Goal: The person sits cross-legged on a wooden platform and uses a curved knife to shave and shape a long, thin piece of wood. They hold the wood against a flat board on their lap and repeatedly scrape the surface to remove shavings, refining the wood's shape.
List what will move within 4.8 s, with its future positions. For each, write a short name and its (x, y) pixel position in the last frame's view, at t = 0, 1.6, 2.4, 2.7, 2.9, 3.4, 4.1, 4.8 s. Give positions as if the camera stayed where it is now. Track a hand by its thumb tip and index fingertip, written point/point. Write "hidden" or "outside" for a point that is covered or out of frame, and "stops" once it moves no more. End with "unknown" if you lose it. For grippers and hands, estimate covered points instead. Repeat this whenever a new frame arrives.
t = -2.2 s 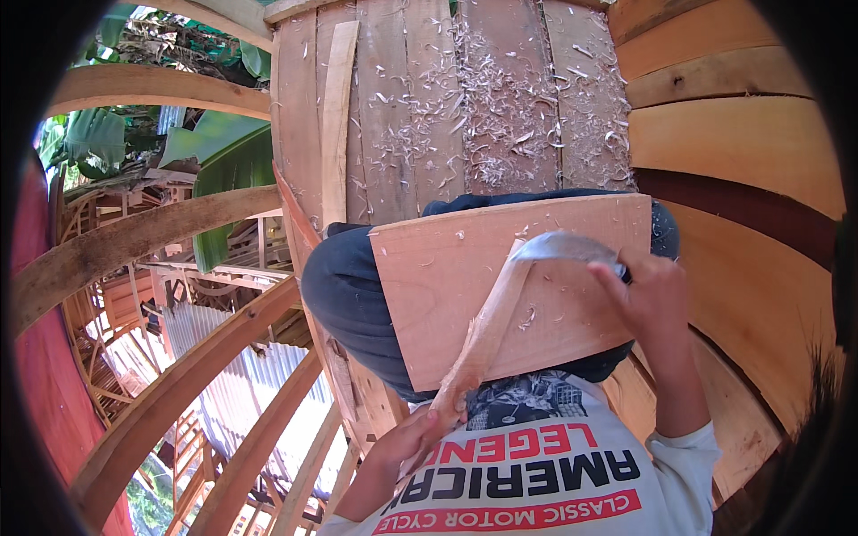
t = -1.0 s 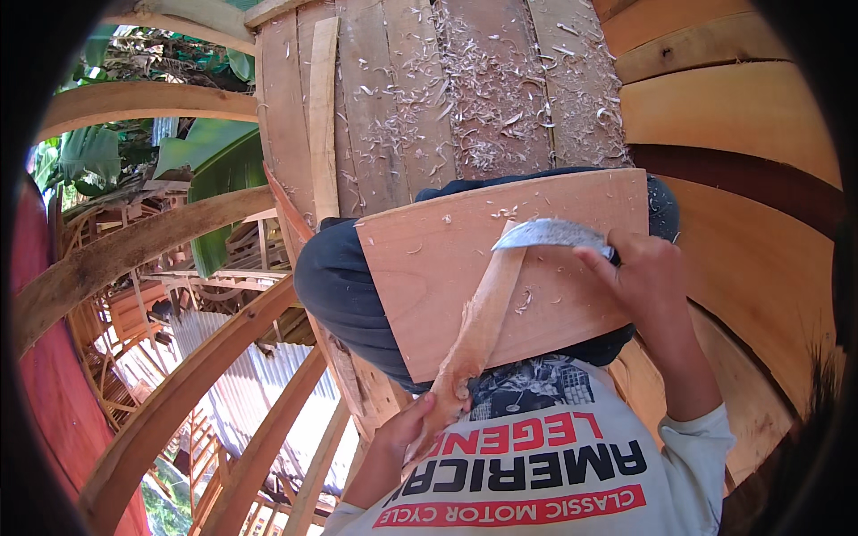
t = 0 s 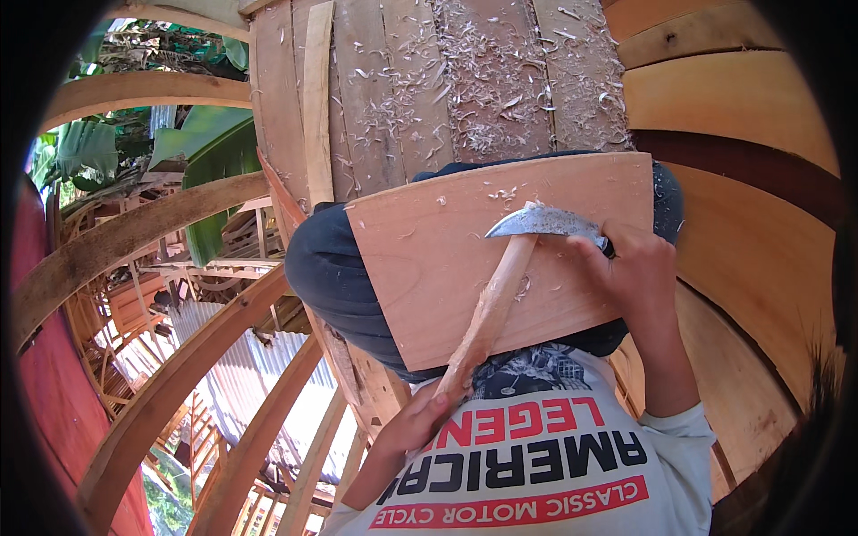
curved knife: (559, 222) (542, 301) (579, 246) (605, 242) (557, 266) (563, 265) (569, 248) (634, 190)
carved wooden stick with knot: (484, 328) (488, 336) (493, 334) (496, 333) (498, 327) (503, 324) (500, 319) (521, 330)
left hand: (443, 392)/(468, 383) (463, 405)/(462, 389) (470, 406)/(463, 388) (472, 402)/(463, 386) (474, 398)/(467, 385) (479, 398)/(466, 379) (476, 394)/(465, 379) (509, 407)/(477, 362)
right hand: (576, 234)/(610, 235) (565, 315)/(600, 312) (592, 261)/(627, 269) (611, 260)/(636, 271) (575, 283)/(607, 285) (587, 269)/(617, 270) (581, 262)/(614, 263) (569, 242)/(563, 226)

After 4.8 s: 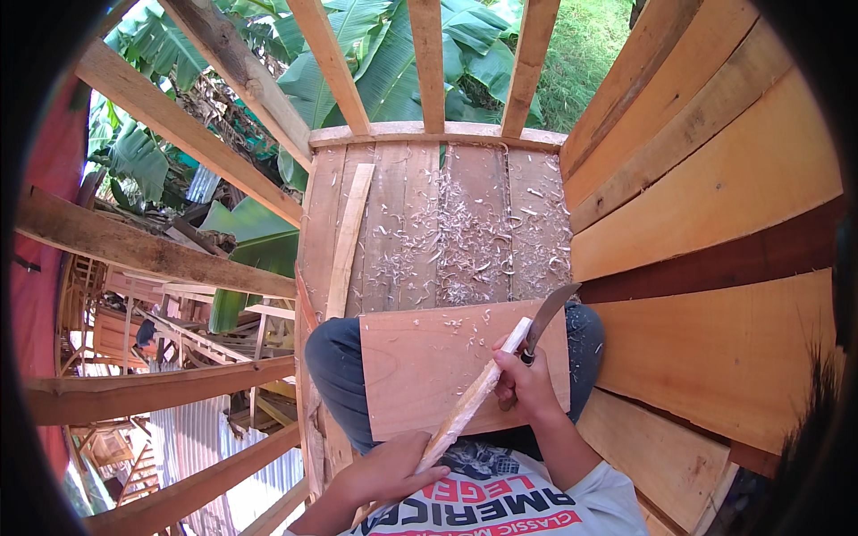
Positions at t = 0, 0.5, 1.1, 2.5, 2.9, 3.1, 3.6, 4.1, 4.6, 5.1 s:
curved knife: (544, 318) (577, 325) (567, 326) (489, 375) (497, 361) (506, 368) (544, 322) (511, 364) (506, 386) (537, 326)
carved wooden stick with knot: (461, 413) (497, 392) (501, 384) (435, 403) (439, 420) (443, 423) (447, 428) stops
left hand: (448, 468)/(429, 441) outside unknown
right hand: (495, 352)/(496, 346) (528, 359)/(531, 355) (517, 357)/(520, 354) (497, 385)/(519, 391) (506, 370)/(535, 376) (510, 376)/(539, 381) (534, 347)/(560, 359) (511, 378)/(547, 380) (514, 389)/(550, 394) (541, 344)/(571, 356)

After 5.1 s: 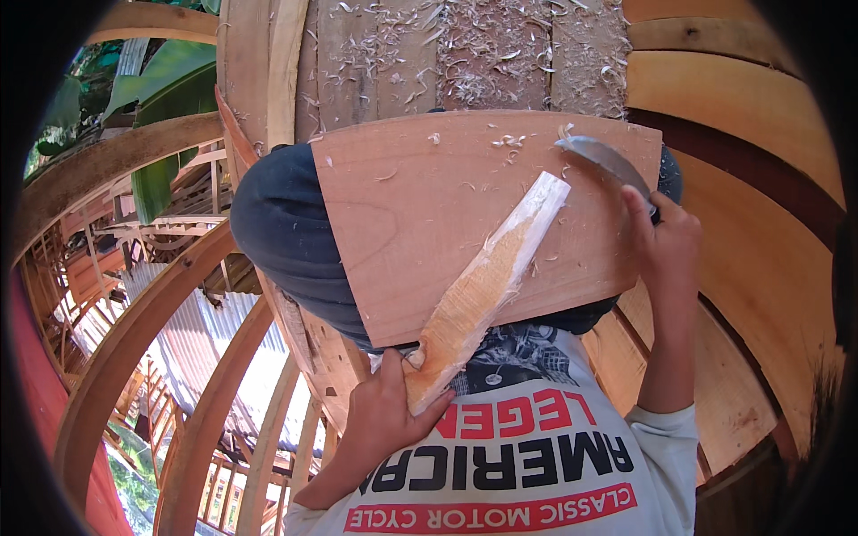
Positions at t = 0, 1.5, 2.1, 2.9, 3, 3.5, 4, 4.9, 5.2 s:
curved knife: (614, 163) (553, 263) (562, 221) (638, 139) (680, 154) (606, 164) (602, 163) (557, 251) (664, 144)
carved wooden stick with knot: (473, 300) (474, 302) (472, 300) (473, 303) (474, 307) (468, 300) (470, 308) (452, 309) (449, 308)
left hand: (448, 393)/(404, 367) (448, 390)/(401, 367) (445, 394)/(412, 364) (435, 394)/(429, 363) (431, 395)/(428, 363) (415, 389)/(438, 354) (400, 384)/(426, 385) (380, 368)/(430, 362) (378, 371)/(424, 363)
right hand: (625, 198)/(652, 221) (574, 276)/(616, 276) (567, 243)/(614, 251) (640, 174)/(660, 204) (668, 176)/(676, 209) (613, 203)/(640, 218) (609, 200)/(632, 221) (571, 266)/(609, 271) (656, 174)/(661, 209)

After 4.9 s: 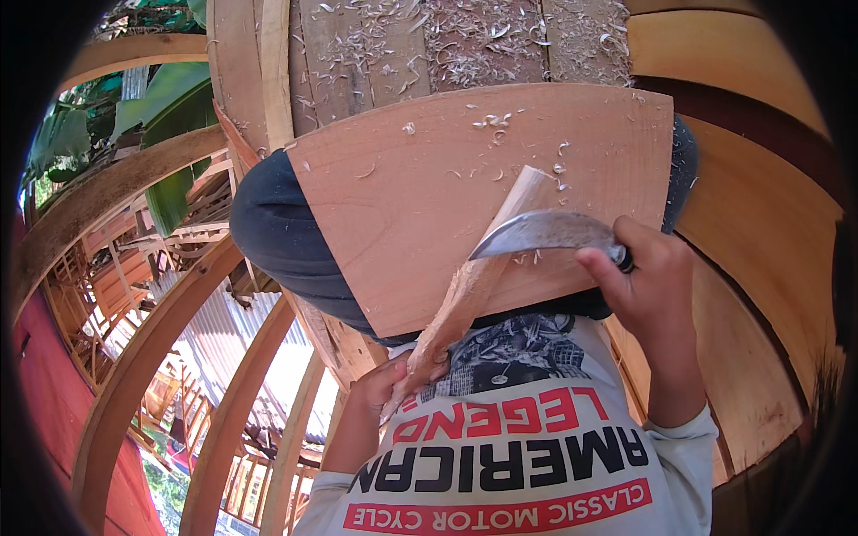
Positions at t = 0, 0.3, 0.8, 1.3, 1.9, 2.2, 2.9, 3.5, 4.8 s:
curved knife: (560, 230) (668, 105) (534, 197) (526, 239) (562, 211) (595, 123) (712, 100) (623, 111) (679, 116)
carved wooden stick with knot: (464, 297) (461, 297) (460, 287) (471, 293) (480, 299) (487, 303) (459, 292) (380, 142) (607, 12)
left hand: (392, 362)/(445, 353) (390, 365)/(439, 354) (392, 349)/(437, 342) (394, 349)/(441, 346) (403, 369)/(444, 365) (411, 372)/(450, 360) (396, 377)/(432, 364) (431, 347)/(357, 285) (619, 215)/(533, 115)
right hand: (575, 245)/(621, 249) (662, 137)/(674, 177) (555, 218)/(602, 216) (557, 246)/(607, 241) (594, 215)/(632, 222) (613, 146)/(641, 164) (707, 128)/(705, 165) (615, 156)/(617, 176) (670, 154)/(644, 185)

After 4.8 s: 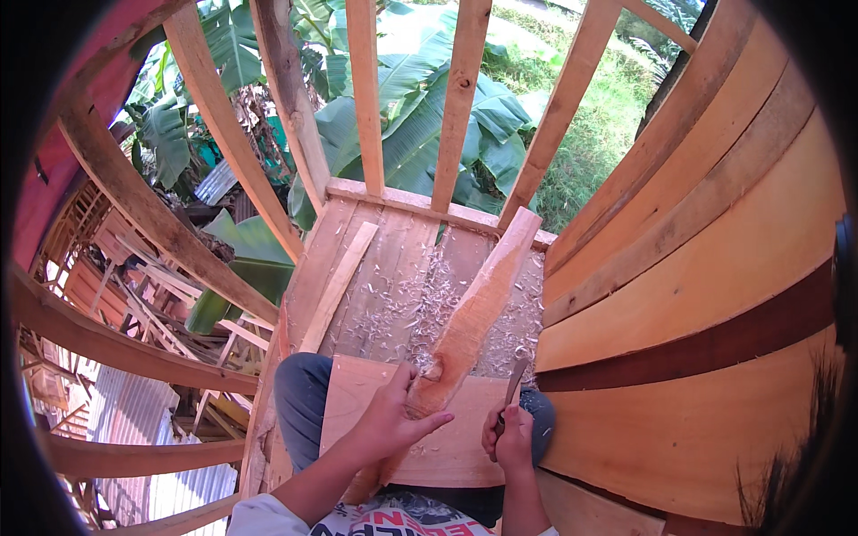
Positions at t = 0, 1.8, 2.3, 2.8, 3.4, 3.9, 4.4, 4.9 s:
curved knife: (513, 385) (475, 402) (488, 404) (483, 395) (570, 370) (531, 405) (502, 401) (494, 407)
carved wooden stick with knot: (461, 342) (469, 376) (465, 364) (477, 362) (450, 361) (469, 374) (482, 392) (476, 389)
left hand: (451, 416)/(427, 378) (428, 452)/(428, 401) (439, 446)/(430, 400) (449, 445)/(443, 397) (435, 439)/(424, 402) (440, 441)/(446, 412) (439, 454)/(443, 428) (430, 446)/(434, 422)
right hand: (503, 403)/(492, 423) (479, 438)/(483, 434) (491, 430)/(494, 432) (490, 433)/(490, 436) (542, 396)/(545, 406) (508, 416)/(505, 428) (496, 409)/(503, 415) (493, 414)/(505, 418)

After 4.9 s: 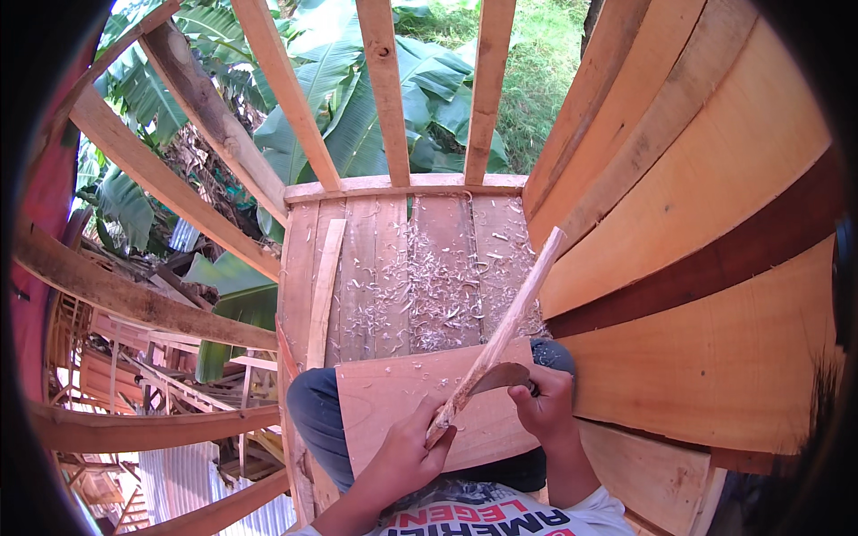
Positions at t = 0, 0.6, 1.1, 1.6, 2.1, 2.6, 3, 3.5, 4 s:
curved knife: (507, 375) (525, 373) (519, 372) (474, 409) (443, 438) (444, 451) (489, 395) (484, 399) (495, 393)
carved wooden stick with knot: (483, 362) (436, 327) (433, 339) (400, 449) (408, 458) (420, 465) stops
left hand: (452, 432)/(449, 407) (435, 429)/(393, 378) (411, 427)/(377, 390) (395, 504)/(359, 494) (401, 509)/(367, 500) (402, 517)/(368, 506) stops
right hand: (506, 383)/(522, 382) (518, 385)/(524, 386) (515, 385)/(520, 386) (475, 421)/(499, 421) (450, 444)/(484, 441) (456, 450)/(490, 446) (489, 407)/(523, 413) (482, 411)/(516, 412) (491, 406)/(525, 416)

